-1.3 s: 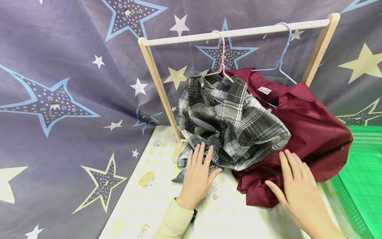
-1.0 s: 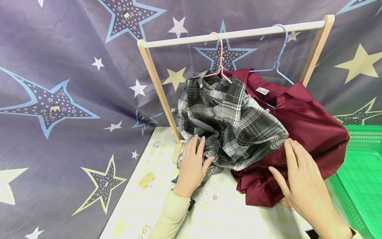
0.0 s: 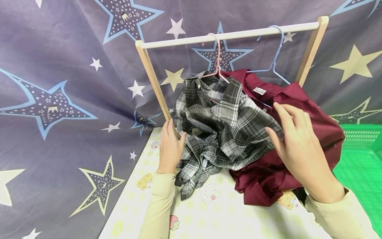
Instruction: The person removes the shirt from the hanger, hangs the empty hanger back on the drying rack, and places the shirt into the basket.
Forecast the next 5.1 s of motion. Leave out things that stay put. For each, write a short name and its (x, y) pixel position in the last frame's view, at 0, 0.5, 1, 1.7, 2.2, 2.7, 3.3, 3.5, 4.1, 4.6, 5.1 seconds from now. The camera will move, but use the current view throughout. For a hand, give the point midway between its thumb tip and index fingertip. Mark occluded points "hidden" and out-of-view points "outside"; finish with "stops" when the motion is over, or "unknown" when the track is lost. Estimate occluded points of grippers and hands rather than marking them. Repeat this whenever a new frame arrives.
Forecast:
black and grey plaid shirt: (221, 131) (221, 131) (221, 131) (221, 131) (221, 131) (219, 128) (219, 123) (219, 120) (223, 127) (226, 136) (226, 145)
pink wire hanger: (217, 76) (217, 76) (217, 76) (217, 76) (217, 76) (216, 75) (217, 66) (220, 63) (224, 72) (226, 92) (229, 108)
left hand: (174, 125) (160, 118) (161, 114) (163, 116) stops
right hand: (264, 115) (258, 109) (255, 106) (249, 107) (251, 109) (251, 106) (258, 104) (262, 102) (273, 113) (277, 127) (275, 138)

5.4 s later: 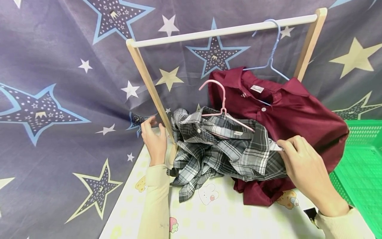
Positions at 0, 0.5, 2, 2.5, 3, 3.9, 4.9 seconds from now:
black and grey plaid shirt: (222, 151) (219, 157) (219, 160) stops
pink wire hanger: (223, 117) (222, 132) (213, 140) (210, 138) (213, 138) (208, 138) (206, 136)
left hand: (154, 121) (173, 127) (205, 139) (203, 136) (206, 138) (200, 138) (204, 131)
right hand: (273, 146) (271, 155) (264, 156) (257, 155) (235, 151) (248, 156) (248, 158)

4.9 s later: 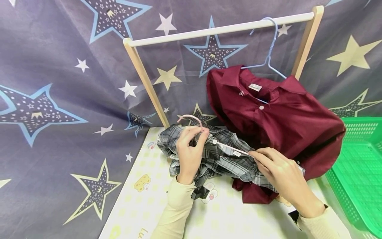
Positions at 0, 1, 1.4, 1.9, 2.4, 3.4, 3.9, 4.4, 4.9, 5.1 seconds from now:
pink wire hanger: (204, 135) (196, 134) (199, 134) (201, 134) (202, 135) (210, 138) (214, 137) (227, 137) (234, 134) (234, 134)
left hand: (202, 130) (186, 124) (189, 124) (191, 125) (193, 124) (191, 132) (186, 132) (183, 132) (177, 132) (177, 133)
right hand: (247, 156) (259, 162) (252, 164) (242, 159) (248, 153) (265, 154) (274, 153) (291, 155) (296, 156) (296, 156)

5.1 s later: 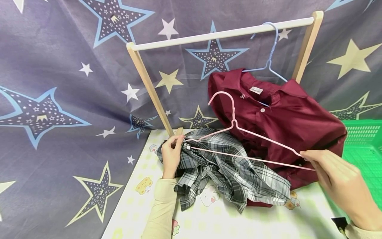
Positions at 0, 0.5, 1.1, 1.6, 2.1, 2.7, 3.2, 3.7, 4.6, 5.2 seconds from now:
pink wire hanger: (236, 137) (241, 131) (237, 126) (237, 127) (234, 123) (229, 109) (224, 92) (219, 83) (216, 86) (218, 86)
left hand: (179, 135) (181, 139) (181, 134) (158, 118) (161, 117) stops
right hand: (298, 158) (300, 156) (293, 151) (293, 151) (288, 147) (278, 135) (273, 120) (263, 111) (254, 111) (251, 114)

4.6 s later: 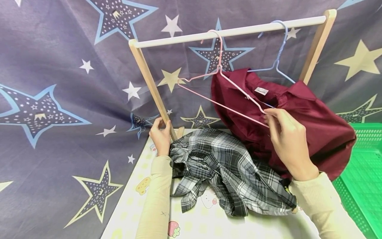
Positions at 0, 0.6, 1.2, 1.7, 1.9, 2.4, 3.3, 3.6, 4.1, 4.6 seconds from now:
black and grey plaid shirt: (227, 171) (227, 171) (227, 171) (227, 171) (227, 171) (227, 171) (221, 172) (220, 174) stops
right hand: (260, 113) (257, 115) (249, 124) (224, 146) (217, 150) (208, 152) (203, 157) (203, 163) (203, 167) (204, 167)

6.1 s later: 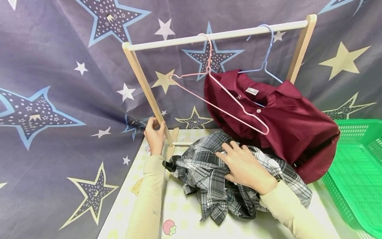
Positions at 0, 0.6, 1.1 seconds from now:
black and grey plaid shirt: (233, 177) (241, 179) (253, 177)
right hand: (215, 165) (229, 163) (250, 160)

